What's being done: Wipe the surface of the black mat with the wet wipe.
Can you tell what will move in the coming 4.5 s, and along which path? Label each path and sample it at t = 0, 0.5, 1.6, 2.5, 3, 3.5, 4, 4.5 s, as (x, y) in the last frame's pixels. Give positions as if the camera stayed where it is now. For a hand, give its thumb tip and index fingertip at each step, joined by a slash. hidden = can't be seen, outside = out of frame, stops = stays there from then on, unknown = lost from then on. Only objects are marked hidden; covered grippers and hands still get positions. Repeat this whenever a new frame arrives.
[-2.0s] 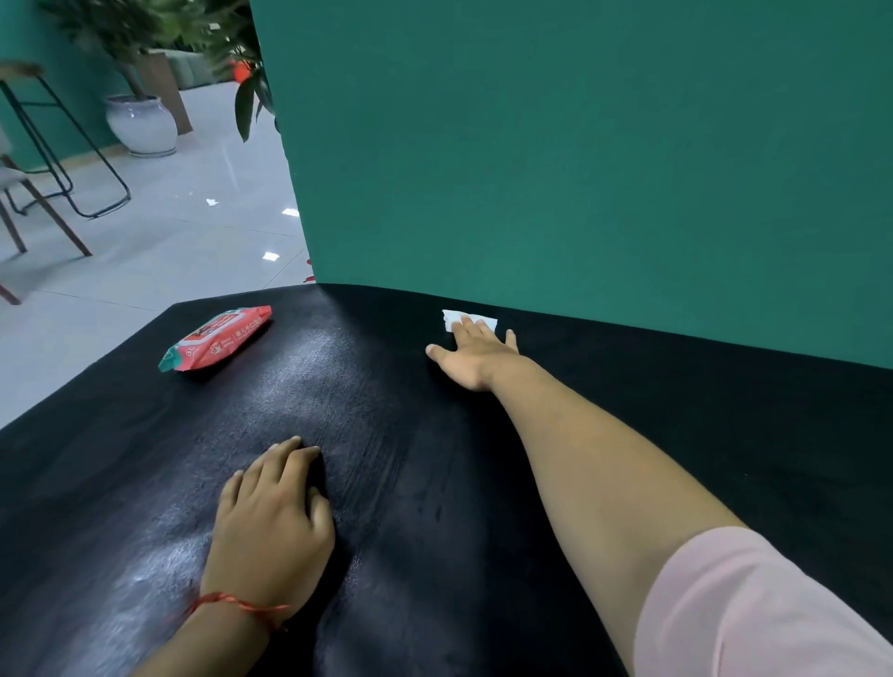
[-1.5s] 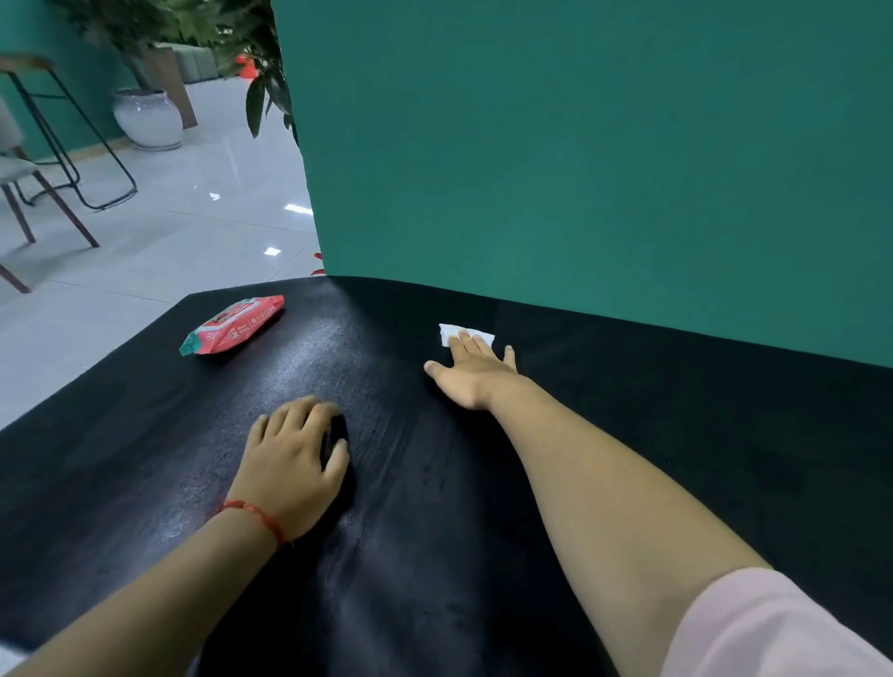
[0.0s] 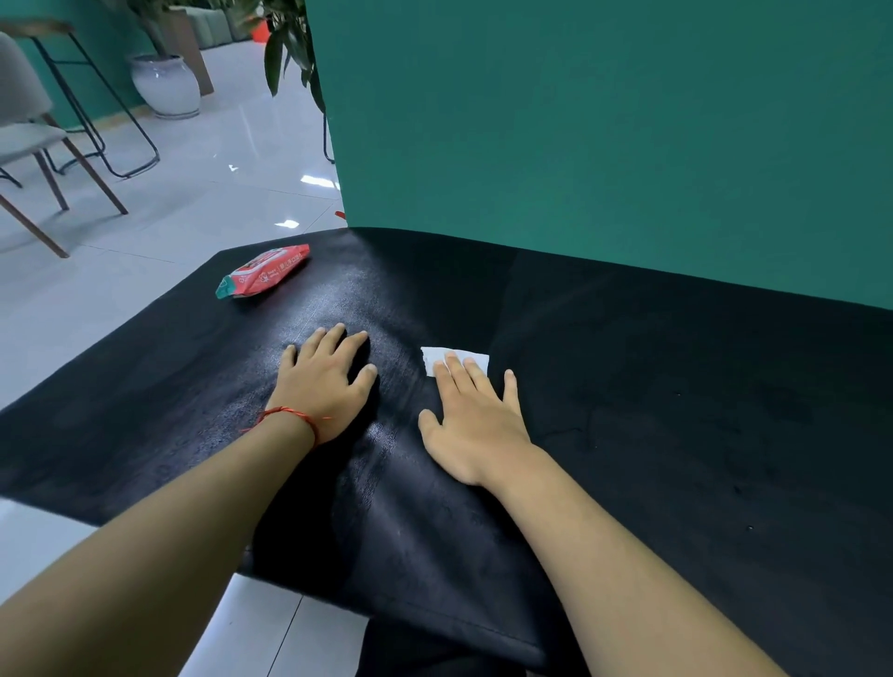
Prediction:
white folded wet wipe: (455, 363) (438, 408) (377, 532) (411, 423) (400, 516) (417, 597) (455, 559) (464, 512)
right hand: (425, 406)/(443, 356) (395, 461)/(422, 399) (329, 662)/(355, 538) (376, 469)/(399, 409) (373, 609)/(382, 512) outside/(410, 614) outside/(445, 570) (383, 601)/(454, 522)

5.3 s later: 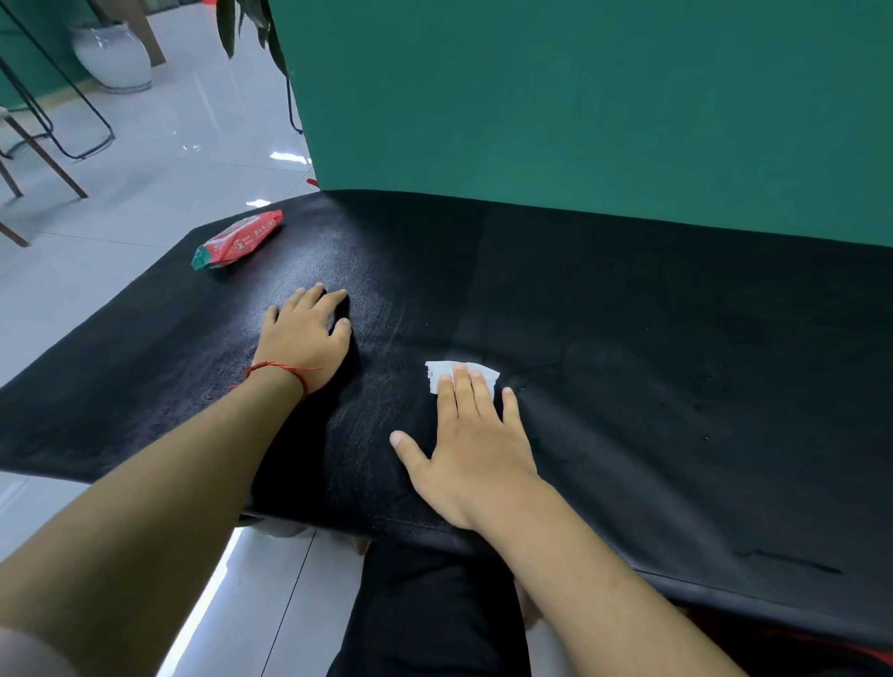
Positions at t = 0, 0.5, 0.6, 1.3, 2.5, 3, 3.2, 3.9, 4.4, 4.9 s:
white folded wet wipe: (462, 378) (474, 342) (477, 335) (486, 298) (494, 245) (499, 221) (498, 212) (511, 200) (528, 207) (532, 221)
right hand: (400, 430)/(449, 370) (418, 382)/(462, 337) (423, 373)/(465, 329) (438, 327)/(475, 294) (453, 268)/(484, 245) (461, 239)/(489, 222) (460, 233)/(489, 214) (481, 212)/(503, 200) (508, 229)/(518, 209) (509, 245)/(523, 224)

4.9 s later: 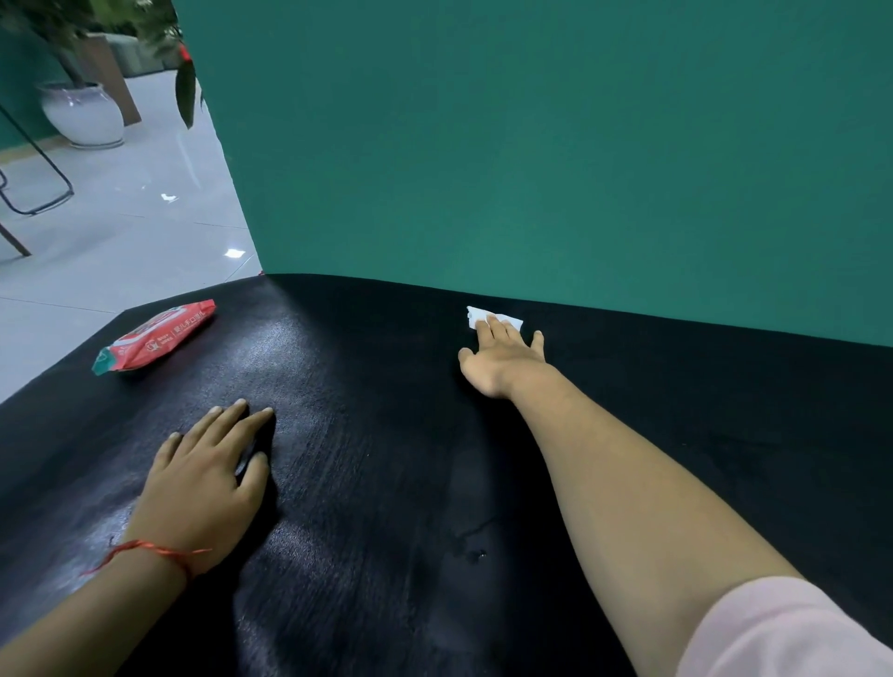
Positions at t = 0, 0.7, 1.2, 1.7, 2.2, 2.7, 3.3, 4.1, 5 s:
white folded wet wipe: (494, 320) (493, 349) (489, 378) (486, 410) (489, 450) (482, 489) (476, 575) outside outside
left hand: (257, 458)/(268, 413) (256, 460)/(266, 416) (255, 461)/(266, 418) (254, 460)/(265, 418) (283, 456)/(279, 437) (387, 475)/(384, 426) stops
right hand: (468, 347)/(484, 320) (456, 382)/(483, 347) (449, 418)/(477, 374) (446, 455)/(475, 404) (447, 503)/(475, 442) (437, 555)/(467, 477) (429, 669)/(455, 561) outside outside

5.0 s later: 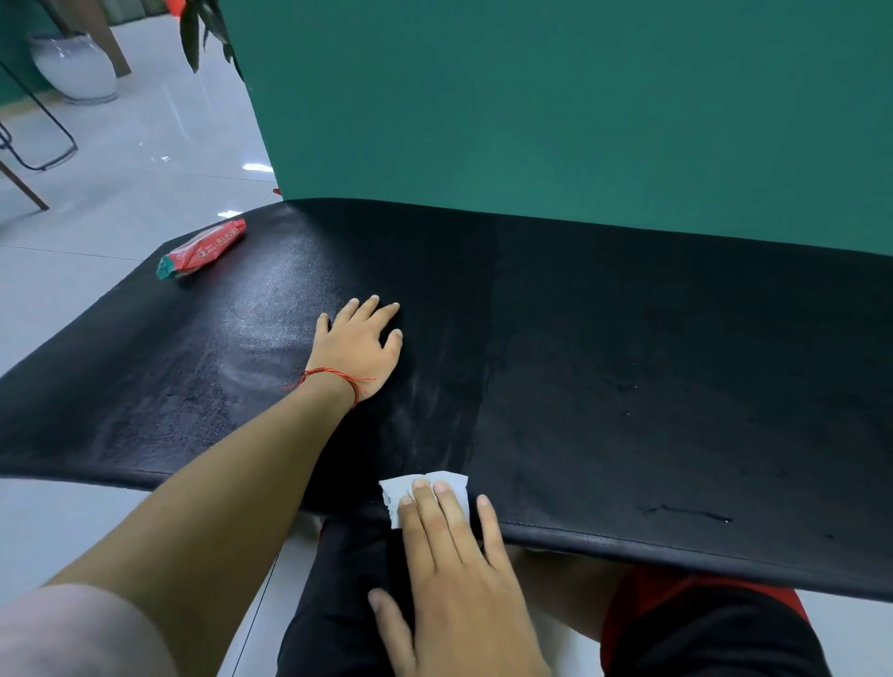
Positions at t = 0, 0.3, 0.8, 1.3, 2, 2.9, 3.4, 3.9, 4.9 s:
white folded wet wipe: (426, 498) (428, 457) (444, 381) (458, 330) (472, 296) (445, 434) (468, 497) (486, 483) (503, 377)
right hand: (375, 611)/(412, 513) (376, 543)/(418, 463) (400, 431)/(435, 373) (421, 364)/(450, 325) (451, 324)/(465, 293) (411, 515)/(434, 437) (434, 601)/(458, 512) (441, 569)/(479, 489) (463, 420)/(494, 369)

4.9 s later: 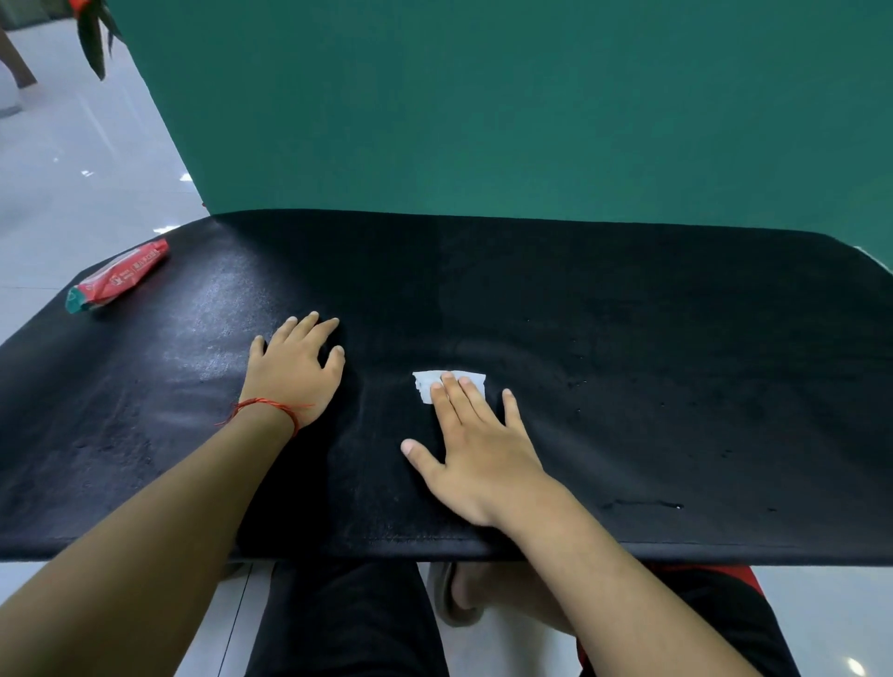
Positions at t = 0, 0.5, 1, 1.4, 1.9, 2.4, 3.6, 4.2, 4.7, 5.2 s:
white folded wet wipe: (449, 387) (454, 335) (452, 303) (449, 276) (446, 256) (445, 237) (472, 217) (480, 235) (481, 251) (487, 275)
left hand: (334, 346)/(331, 318) (337, 348)/(335, 322) (377, 314)/(361, 293) stops
right hand: (410, 437)/(441, 379) (416, 369)/(445, 330) (416, 335)/(444, 301) (414, 301)/(440, 274) (412, 281)/(438, 256) (413, 259)/(439, 238) (453, 228)/(466, 217) (464, 249)/(473, 235) (464, 270)/(475, 252) (465, 300)/(478, 275)

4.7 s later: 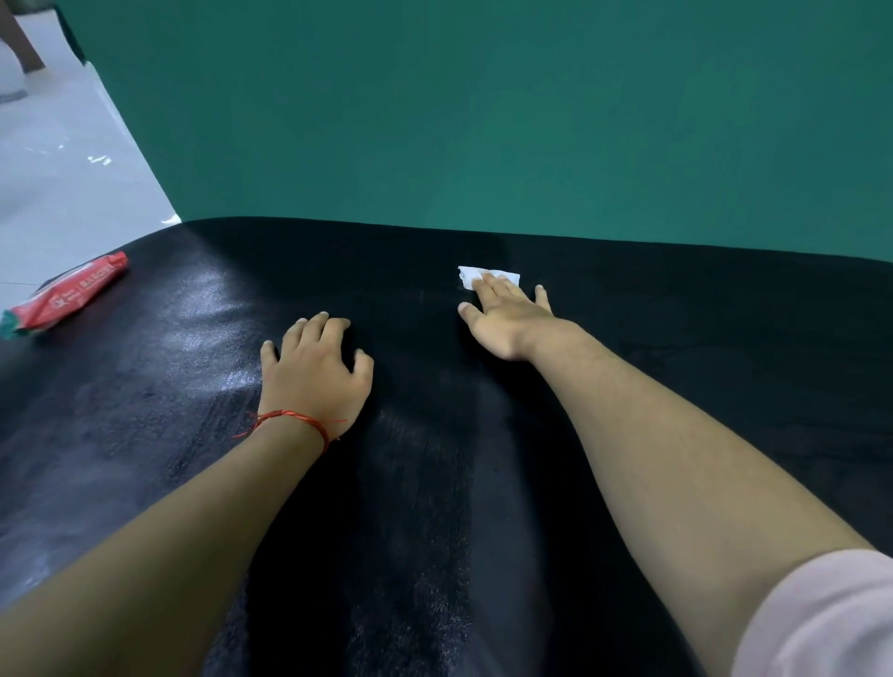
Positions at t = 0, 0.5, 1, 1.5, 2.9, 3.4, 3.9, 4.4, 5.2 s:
white folded wet wipe: (488, 279) (494, 311) (495, 345) (492, 388) (492, 580) (487, 657) (470, 602) (465, 450) (466, 298)
right hand: (467, 302)/(481, 278) (466, 342)/(483, 308) (467, 385)/(485, 339) (461, 436)/(482, 376) (489, 673)/(482, 587) outside/(477, 670) outside/(458, 604) (432, 511)/(452, 434) (436, 327)/(457, 293)

